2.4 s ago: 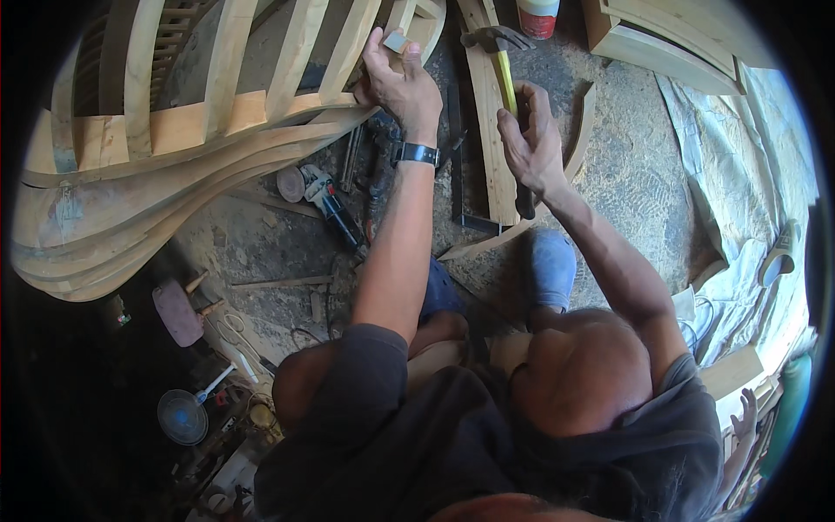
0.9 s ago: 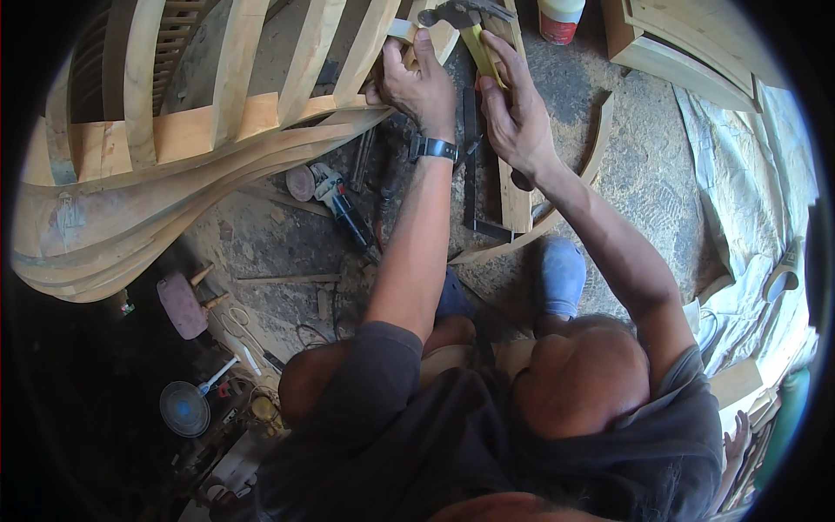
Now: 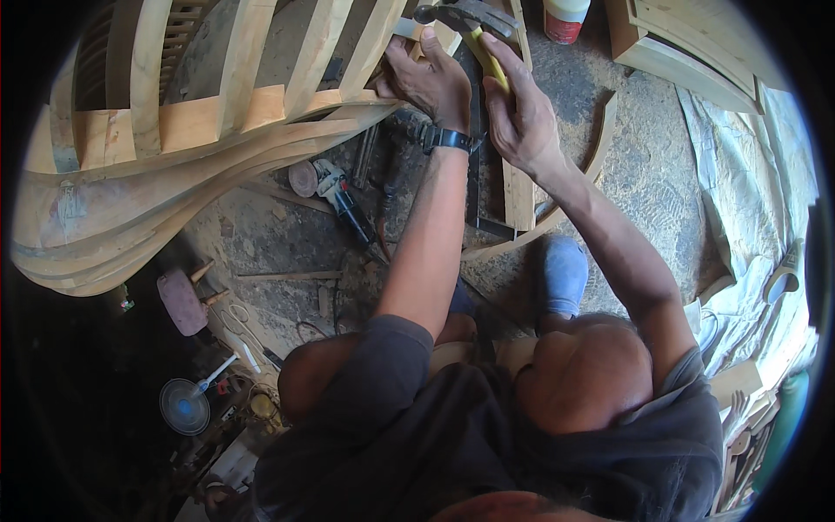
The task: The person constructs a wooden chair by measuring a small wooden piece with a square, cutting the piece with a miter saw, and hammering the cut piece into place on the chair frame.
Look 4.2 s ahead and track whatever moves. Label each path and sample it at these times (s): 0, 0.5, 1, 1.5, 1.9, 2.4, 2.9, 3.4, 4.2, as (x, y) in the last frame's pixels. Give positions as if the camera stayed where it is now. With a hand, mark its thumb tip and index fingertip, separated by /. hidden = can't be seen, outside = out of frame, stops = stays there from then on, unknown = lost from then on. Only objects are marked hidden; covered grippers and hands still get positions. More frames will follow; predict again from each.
yellow-handled claw hammer: (492, 68) (491, 71) (499, 67) (494, 74) (490, 84) (479, 76) (444, 43) (442, 41) (440, 103)
small wooden block: (412, 30) (411, 29) (413, 29) (416, 30) (408, 36) (401, 40) stops
left hand: (430, 29)/(407, 31) (430, 29)/(413, 35) (434, 30)/(419, 37) (433, 29)/(411, 33) (418, 34)/(411, 34) (407, 36)/(405, 34) (410, 47)/(413, 51) (404, 43)/(372, 41) (409, 43)/(376, 43)
right hand: (491, 82)/(487, 35) (491, 85)/(476, 39) (508, 91)/(511, 41) (498, 92)/(507, 54) (475, 105)/(493, 70) (438, 83)/(446, 66) (409, 49)/(399, 42) (405, 47)/(395, 43) (423, 107)/(417, 102)

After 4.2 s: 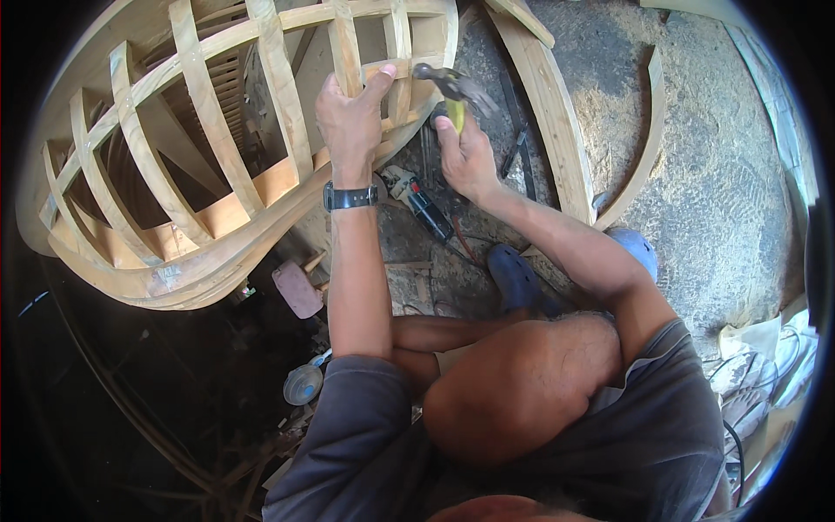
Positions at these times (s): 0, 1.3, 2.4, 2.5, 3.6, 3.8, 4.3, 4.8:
yellow-handled claw hammer: (455, 112) (584, 104) (568, 172) stops
small wooden block: (385, 69) (392, 64) (362, 239) (365, 239) (338, 300) (347, 284) (356, 271) (363, 260)
blue angle grinder with sanding disc: (416, 200) (416, 200) (416, 200) (422, 200) (412, 256) (405, 266) stops
left hand: (393, 68)/(371, 74) (395, 68)/(343, 35) (368, 241)/(350, 239) (372, 243)/(353, 239) (344, 298)/(333, 296) (348, 288)/(342, 280) (356, 275)/(350, 266) (361, 265)/(359, 255)
right hand: (442, 118)/(443, 110) (576, 137)/(578, 96) (451, 219)/(448, 176) (450, 218)/(448, 175) (419, 235)/(423, 220) (413, 248)/(414, 221) (405, 247)/(414, 229) (403, 223)/(417, 229)

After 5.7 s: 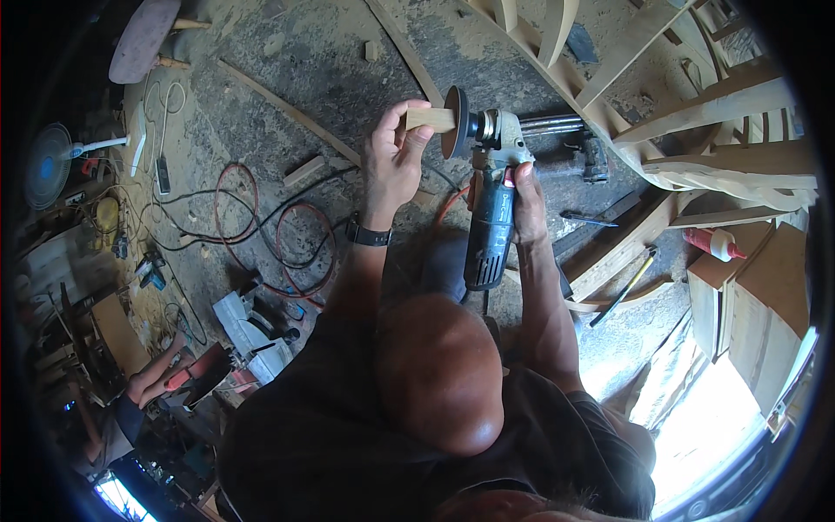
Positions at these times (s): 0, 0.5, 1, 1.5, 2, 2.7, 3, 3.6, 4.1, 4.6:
blue angle grinder with sanding disc: (494, 194) (487, 196) (480, 198) (479, 197) stops

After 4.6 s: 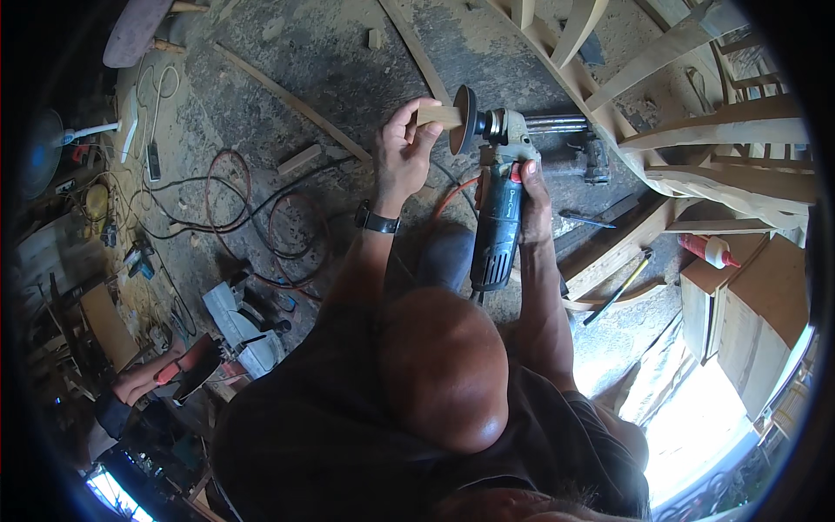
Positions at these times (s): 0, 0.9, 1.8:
small wooden block: (438, 117) (438, 119) (398, 100)
left hand: (443, 121)/(435, 102) (445, 123)/(436, 105) (365, 109)/(380, 86)
right hand: (530, 161)/(508, 147) (536, 160)/(499, 155) (524, 160)/(490, 159)

